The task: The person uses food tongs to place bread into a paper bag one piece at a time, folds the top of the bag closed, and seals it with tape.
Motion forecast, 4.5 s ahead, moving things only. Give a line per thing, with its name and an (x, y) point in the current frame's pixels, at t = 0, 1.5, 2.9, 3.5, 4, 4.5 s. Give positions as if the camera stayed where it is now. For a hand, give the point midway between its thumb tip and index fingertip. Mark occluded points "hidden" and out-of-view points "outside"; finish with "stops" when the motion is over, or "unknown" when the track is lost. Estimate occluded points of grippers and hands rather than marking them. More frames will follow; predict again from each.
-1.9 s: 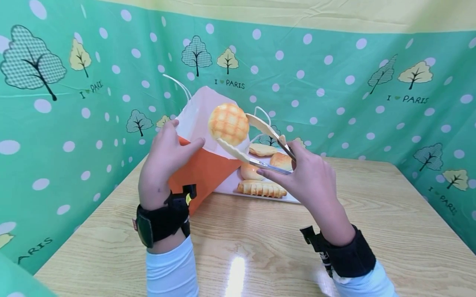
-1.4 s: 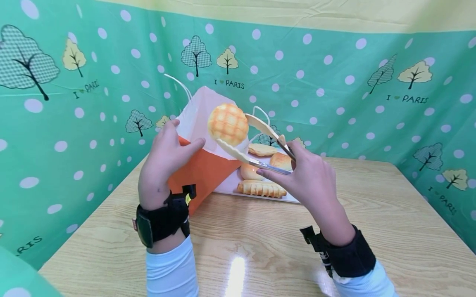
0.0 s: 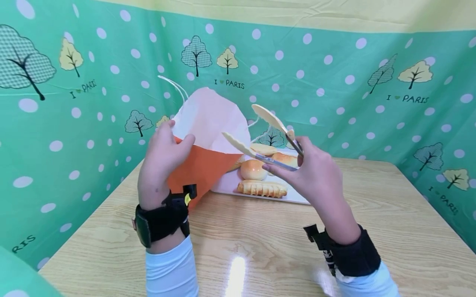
food tongs with cream tips: (269, 144) (297, 186) (302, 180) (299, 181) (301, 180) (312, 176)
long ridged bread: (263, 189) (263, 189) (266, 188) (266, 183) (265, 182) (281, 173)
left hand: (176, 127) (182, 126) (186, 127) stops
right hand: (279, 157) (306, 193) (312, 188) (307, 184) (312, 190) (326, 188)

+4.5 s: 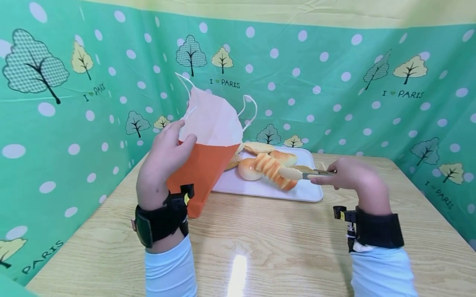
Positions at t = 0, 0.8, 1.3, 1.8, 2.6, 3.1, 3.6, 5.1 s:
food tongs with cream tips: (306, 173) (302, 174) (299, 175) (300, 169) (302, 143) (308, 131) (304, 125) (251, 139)
long ridged bread: (275, 171) (277, 169) (277, 169) (274, 159) (277, 119) (282, 98) (276, 85) (214, 108)
right hand: (321, 185) (311, 181) (308, 184) (309, 178) (311, 147) (315, 138) (312, 135) (259, 146)

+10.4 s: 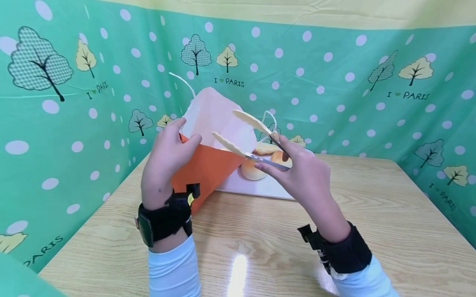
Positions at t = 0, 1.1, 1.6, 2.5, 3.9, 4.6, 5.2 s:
orange paper bag: (207, 151) (202, 148) (198, 149) (194, 148) (201, 153) stops
food tongs with cream tips: (255, 143) (306, 126) (284, 137) (288, 161) (282, 178) (283, 171) (288, 160)
smooth glossy round bun: (252, 171) (252, 171) (252, 171) (252, 171) (261, 175) (262, 168) (263, 152)
left hand: (187, 125) (167, 120) (162, 121) (152, 123) (175, 128) (175, 127) (173, 124)
right hand: (263, 151) (309, 143) (294, 147) (297, 165) (287, 185) (285, 176) (295, 162)

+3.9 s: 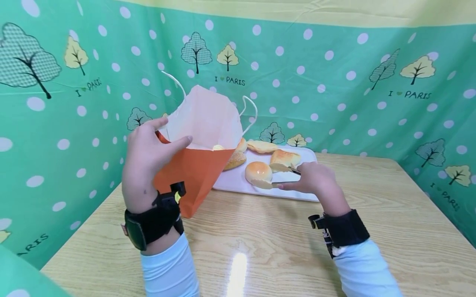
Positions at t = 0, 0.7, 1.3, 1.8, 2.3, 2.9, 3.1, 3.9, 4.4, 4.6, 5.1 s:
food tongs with cream tips: (281, 177) (282, 170) (287, 159) (292, 151) (300, 145) (306, 132) (306, 131) (311, 124) (306, 123) (303, 121) (294, 120)
smooth glossy round bun: (259, 173) (260, 166) (261, 150) (266, 138) (270, 129) (277, 108) (278, 106) (280, 93) (274, 91) (271, 88) (258, 86)
right hand: (286, 183) (284, 175) (294, 161) (302, 155) (309, 149) (316, 148) (316, 145) (320, 139) (316, 136) (314, 139) (304, 140)

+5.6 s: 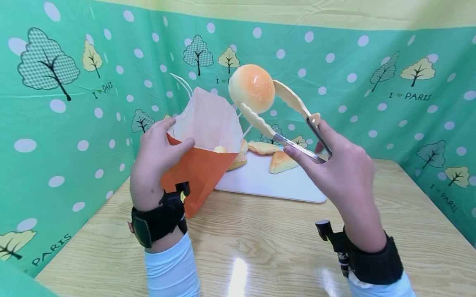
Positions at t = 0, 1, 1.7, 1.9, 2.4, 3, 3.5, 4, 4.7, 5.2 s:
food tongs with cream tips: (288, 124) (255, 142) (254, 142) (253, 139) (248, 139) (249, 140) (249, 140) (250, 140) (257, 137) (309, 124)
smooth glossy round bun: (251, 89) (222, 118) (221, 119) (220, 114) (215, 113) (216, 115) (217, 115) (223, 129) (204, 143) (204, 143)
right hand: (297, 138) (265, 150) (263, 150) (263, 149) (258, 149) (258, 149) (259, 149) (260, 149) (268, 144) (313, 133)

